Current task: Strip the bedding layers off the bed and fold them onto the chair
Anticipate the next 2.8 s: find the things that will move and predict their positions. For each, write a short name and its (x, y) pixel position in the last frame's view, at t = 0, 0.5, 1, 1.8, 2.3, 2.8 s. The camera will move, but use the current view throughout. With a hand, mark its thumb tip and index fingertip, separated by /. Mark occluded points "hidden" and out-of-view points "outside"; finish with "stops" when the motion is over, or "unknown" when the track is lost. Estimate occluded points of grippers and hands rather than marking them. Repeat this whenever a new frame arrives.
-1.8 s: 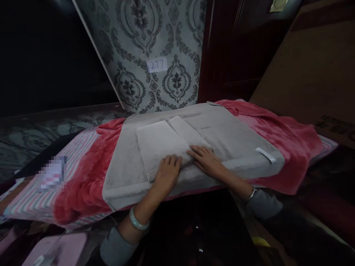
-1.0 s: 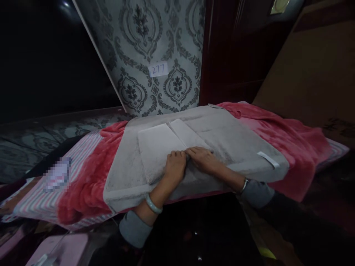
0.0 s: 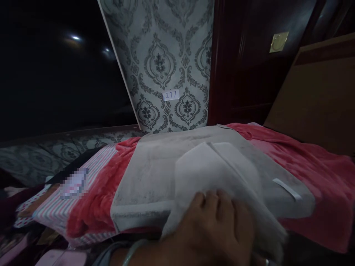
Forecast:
small folded grey plush cover: (219, 188) (200, 134) (189, 173) stops
left hand: (236, 223)/(241, 210) (186, 178)/(180, 171) (175, 183)/(175, 179) (174, 188)/(173, 186) (173, 187)/(172, 185) (172, 187)/(171, 181)

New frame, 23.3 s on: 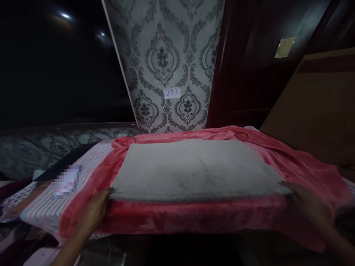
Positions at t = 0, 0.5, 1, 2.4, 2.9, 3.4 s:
large grey plush cover with white tag: (194, 170) (190, 175) (185, 180) (187, 177) (187, 177) (192, 186)

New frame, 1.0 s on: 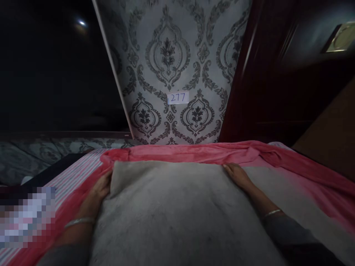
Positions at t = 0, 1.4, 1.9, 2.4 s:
large grey plush cover with white tag: (191, 214) (193, 207) (193, 207) (200, 222)
left hand: (125, 168)/(128, 174) (133, 149)/(125, 147) unknown
right hand: (225, 166)/(222, 168) (226, 147)/(231, 145) (244, 163)/(245, 166) unknown

